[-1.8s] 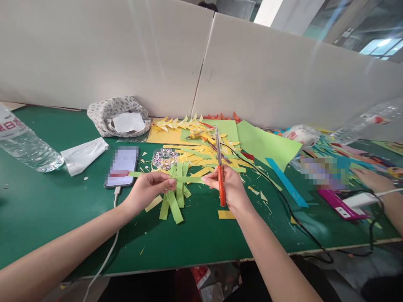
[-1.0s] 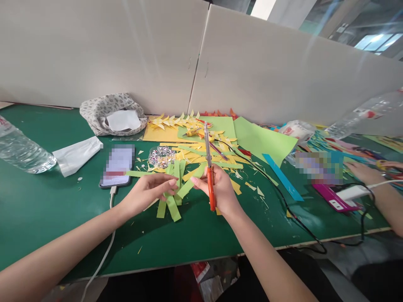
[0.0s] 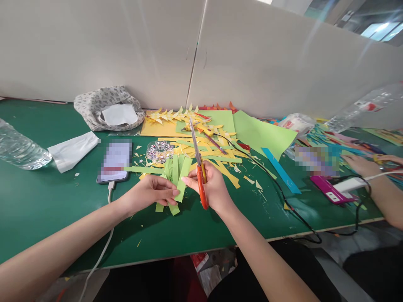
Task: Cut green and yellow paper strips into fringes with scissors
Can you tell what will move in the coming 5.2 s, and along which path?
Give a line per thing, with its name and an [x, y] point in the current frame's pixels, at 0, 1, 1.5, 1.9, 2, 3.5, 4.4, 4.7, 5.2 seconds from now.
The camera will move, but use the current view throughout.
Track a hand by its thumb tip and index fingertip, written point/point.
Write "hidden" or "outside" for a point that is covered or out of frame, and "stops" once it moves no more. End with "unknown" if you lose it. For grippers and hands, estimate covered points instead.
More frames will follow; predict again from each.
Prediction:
orange-handled scissors: [199, 165] [182, 175] stops
light green paper strip: [183, 179] [151, 153] [152, 154] [153, 153] [153, 153] [157, 155] [156, 157] [154, 157] [160, 162]
left hand: [181, 192]/[178, 195] [162, 165]/[159, 166] [163, 165]/[159, 166] [163, 165]/[161, 166] [163, 165]/[161, 167] [167, 170]/[165, 172] [159, 161]/[157, 162] [160, 161]/[157, 164] [163, 165]/[160, 167]
right hand: [184, 180]/[194, 174] [176, 190]/[188, 181] [176, 190]/[188, 183] [176, 190]/[192, 187] [175, 190]/[192, 187] [176, 191]/[193, 188] [176, 189]/[194, 189] [176, 189]/[193, 190] [176, 189]/[193, 186]

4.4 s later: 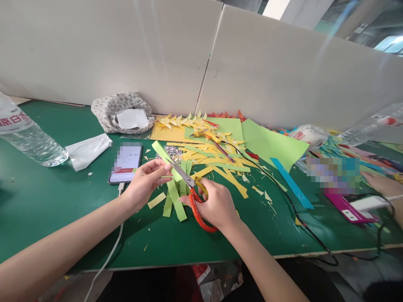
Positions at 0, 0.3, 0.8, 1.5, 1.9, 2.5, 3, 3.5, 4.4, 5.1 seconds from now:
orange-handled scissors: [191, 183] [191, 183] [192, 183] [191, 184] [197, 177] [192, 184] stops
light green paper strip: [167, 162] [165, 163] [170, 167] [171, 168] [173, 171] [175, 171] [174, 171] [175, 172] [177, 177] [179, 181]
left hand: [171, 166]/[168, 167] [171, 167]/[168, 169] [173, 171]/[170, 172] [174, 172]/[171, 174] [178, 176]/[174, 178] [178, 177]/[174, 179] [178, 177]/[174, 179] [171, 167]/[168, 168] [173, 170]/[170, 173] [177, 174]/[173, 175]

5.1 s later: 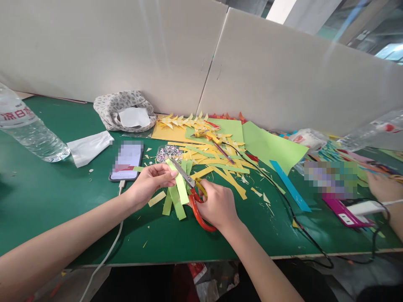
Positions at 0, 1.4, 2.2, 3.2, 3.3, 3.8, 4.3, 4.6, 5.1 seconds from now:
orange-handled scissors: [192, 184] [196, 180] [199, 180] [228, 160] [225, 159] [223, 160] [262, 153] [257, 156] [227, 164]
light green paper strip: [179, 180] [180, 182] [181, 184] [182, 199] [181, 199] [180, 203] stops
light green paper strip: hidden hidden hidden hidden hidden hidden [224, 160] [221, 162] [191, 174]
left hand: [178, 173]/[174, 174] [181, 181]/[175, 179] [180, 178]/[174, 176] [181, 180]/[180, 178] [178, 177]/[179, 173] [178, 173]/[178, 174] [178, 174]/[180, 166] [181, 177]/[180, 158] [178, 172]/[184, 173]
right hand: [192, 193]/[202, 196] [189, 190]/[205, 195] [188, 198]/[195, 191] [229, 166]/[235, 167] [227, 166]/[233, 166] [233, 168]/[233, 165] [241, 158]/[249, 157] [234, 158]/[243, 162] [208, 167]/[218, 167]

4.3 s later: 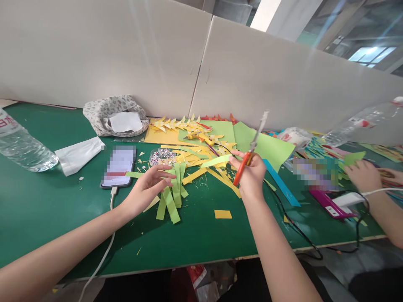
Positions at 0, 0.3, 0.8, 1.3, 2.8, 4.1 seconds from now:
orange-handled scissors: [251, 152] [245, 155] [218, 164] [221, 163] [219, 165] [203, 173]
light green paper strip: [216, 161] [212, 163] [184, 176] [185, 178] [177, 174] [183, 177]
left hand: [170, 177]/[172, 169] [173, 180]/[172, 161] [170, 175]/[176, 176] [177, 188]/[175, 183] [176, 184]/[171, 186] [178, 190]/[175, 191]
right hand: [231, 158]/[239, 156] [225, 159]/[234, 161] [200, 169]/[210, 168] [202, 167]/[212, 169] [199, 170]/[209, 172] [180, 186]/[194, 182]

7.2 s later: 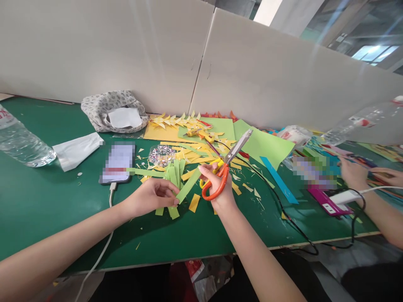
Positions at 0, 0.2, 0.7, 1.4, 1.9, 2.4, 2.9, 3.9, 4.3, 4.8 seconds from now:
orange-handled scissors: [224, 164] [222, 163] [208, 167] [204, 171] [197, 173] [184, 181] stops
light green paper strip: [188, 185] [188, 186] [182, 175] [179, 176] [171, 175] [162, 165] [162, 166] stops
left hand: [180, 202]/[179, 196] [180, 202]/[179, 196] [178, 193]/[176, 186] [181, 195]/[176, 191] [173, 178]/[170, 179] [165, 169]/[160, 170] [165, 170]/[162, 173] stops
right hand: [202, 166]/[214, 169] [199, 168]/[210, 170] [187, 176]/[200, 175] [181, 184]/[195, 178] [183, 186]/[190, 180] [177, 196]/[190, 186] [176, 196]/[191, 187] [176, 195]/[193, 192] stops

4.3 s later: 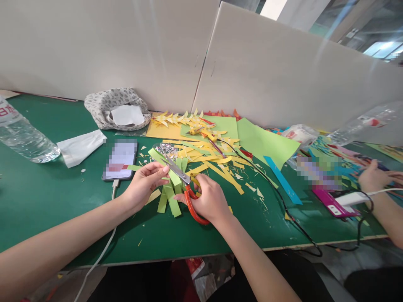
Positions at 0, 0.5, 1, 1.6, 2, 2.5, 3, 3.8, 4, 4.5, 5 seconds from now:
light green paper strip: [166, 165] [166, 165] [166, 165] [169, 165] [170, 171] [171, 172] [171, 172] [174, 177] stops

